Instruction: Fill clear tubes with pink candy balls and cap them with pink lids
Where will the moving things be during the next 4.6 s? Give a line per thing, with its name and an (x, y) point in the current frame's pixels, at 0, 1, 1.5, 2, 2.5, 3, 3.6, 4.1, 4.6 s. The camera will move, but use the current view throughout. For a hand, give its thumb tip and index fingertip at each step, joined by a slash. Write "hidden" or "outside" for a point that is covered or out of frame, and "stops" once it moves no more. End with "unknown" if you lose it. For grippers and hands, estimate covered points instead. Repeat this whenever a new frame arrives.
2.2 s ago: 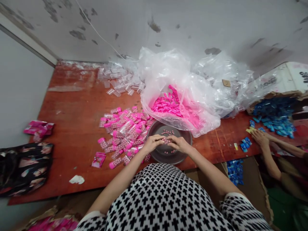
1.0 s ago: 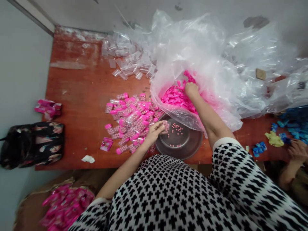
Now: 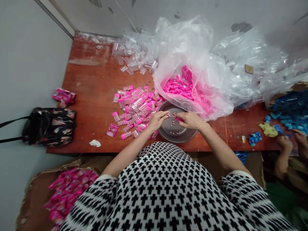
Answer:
clear candy tube: (167, 116) (173, 125) (171, 121) (174, 128) (177, 129) (175, 130) (146, 108) hidden hidden
pink lid: (179, 119) (176, 124) (177, 121) (177, 126) (181, 127) (177, 128) hidden hidden hidden
left hand: (169, 116)/(171, 113) (175, 125)/(177, 123) (172, 122)/(173, 119) (173, 127)/(175, 124) (176, 128)/(178, 124) (173, 129)/(176, 126) (152, 108)/(153, 104) (163, 129)/(160, 128) (167, 133)/(164, 131)
right hand: (179, 121)/(174, 116) (176, 126)/(173, 122) (183, 123)/(181, 119) (177, 123)/(174, 124) (184, 122)/(177, 125) (179, 126)/(178, 126) (198, 135)/(198, 136) (196, 135)/(198, 131) (198, 136)/(200, 132)

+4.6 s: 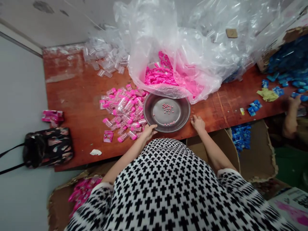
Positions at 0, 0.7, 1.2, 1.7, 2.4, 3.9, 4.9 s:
clear candy tube: hidden (179, 115) (159, 121) (162, 114) (160, 112) (155, 103) (148, 98)
pink lid: hidden hidden hidden hidden hidden (169, 78) (156, 91)
right hand: (192, 120)/(194, 116) (179, 116)/(178, 116) (162, 125)/(158, 121) (162, 119)/(161, 112) (162, 115)/(158, 111) (167, 79)/(165, 80) (161, 86)/(163, 83)

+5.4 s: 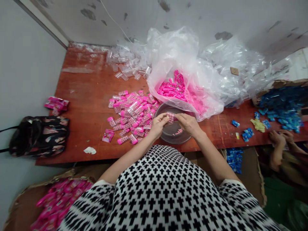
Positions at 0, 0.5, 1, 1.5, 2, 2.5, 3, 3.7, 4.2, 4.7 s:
clear candy tube: (170, 118) (170, 123) (171, 121) (170, 120) (171, 122) (170, 124) (172, 126) (150, 113) hidden hidden
pink lid: (176, 116) (173, 121) (177, 119) (173, 118) (175, 120) (175, 120) (175, 124) (153, 108) hidden hidden
left hand: (169, 117)/(170, 114) (170, 124)/(173, 120) (169, 120)/(171, 118) (170, 121)/(172, 118) (173, 123)/(175, 121) (171, 120)/(173, 118) (172, 124)/(174, 123) (150, 109)/(148, 104) unknown
right hand: (176, 121)/(173, 116) (174, 125)/(172, 119) (177, 122)/(174, 117) (174, 122)/(173, 118) (175, 125)/(175, 123) (181, 127)/(178, 117) (177, 123)/(172, 123) (190, 98)/(181, 100) (222, 77)/(226, 77) (225, 71)/(225, 67)

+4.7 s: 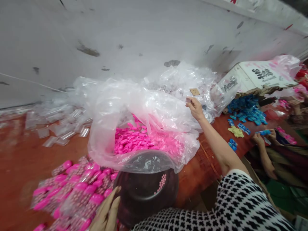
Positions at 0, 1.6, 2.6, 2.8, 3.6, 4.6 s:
round metal bowl: (146, 191) hidden (152, 193) stops
clear candy tube: (188, 101) (138, 206) (131, 224) (132, 221) (133, 219) (130, 209)
right hand: (188, 103)/(186, 98) (143, 209)/(136, 207) (165, 176)/(162, 170) (162, 180)/(159, 171) (158, 193)/(157, 191) (143, 137)/(143, 136)

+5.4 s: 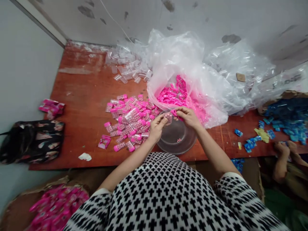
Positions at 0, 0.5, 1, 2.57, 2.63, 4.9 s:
clear candy tube: (168, 118) (171, 127) (171, 134) hidden hidden hidden
pink lid: (175, 113) (177, 122) (175, 134) hidden hidden hidden
left hand: (167, 119)/(168, 115) (171, 129)/(172, 124) (173, 135)/(174, 132) (137, 133)/(135, 126) (139, 137)/(138, 130) unknown
right hand: (177, 112)/(175, 109) (179, 126)/(175, 118) (177, 137)/(172, 130) unknown

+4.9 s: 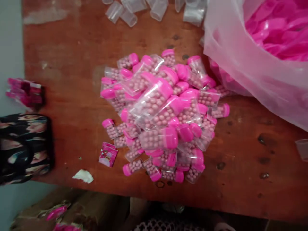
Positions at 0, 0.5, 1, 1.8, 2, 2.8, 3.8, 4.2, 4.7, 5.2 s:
pink printed wrapper: (108, 154) (108, 154) (108, 154) (108, 154) (108, 154) (115, 175) (123, 207) (123, 212) (116, 223) outside

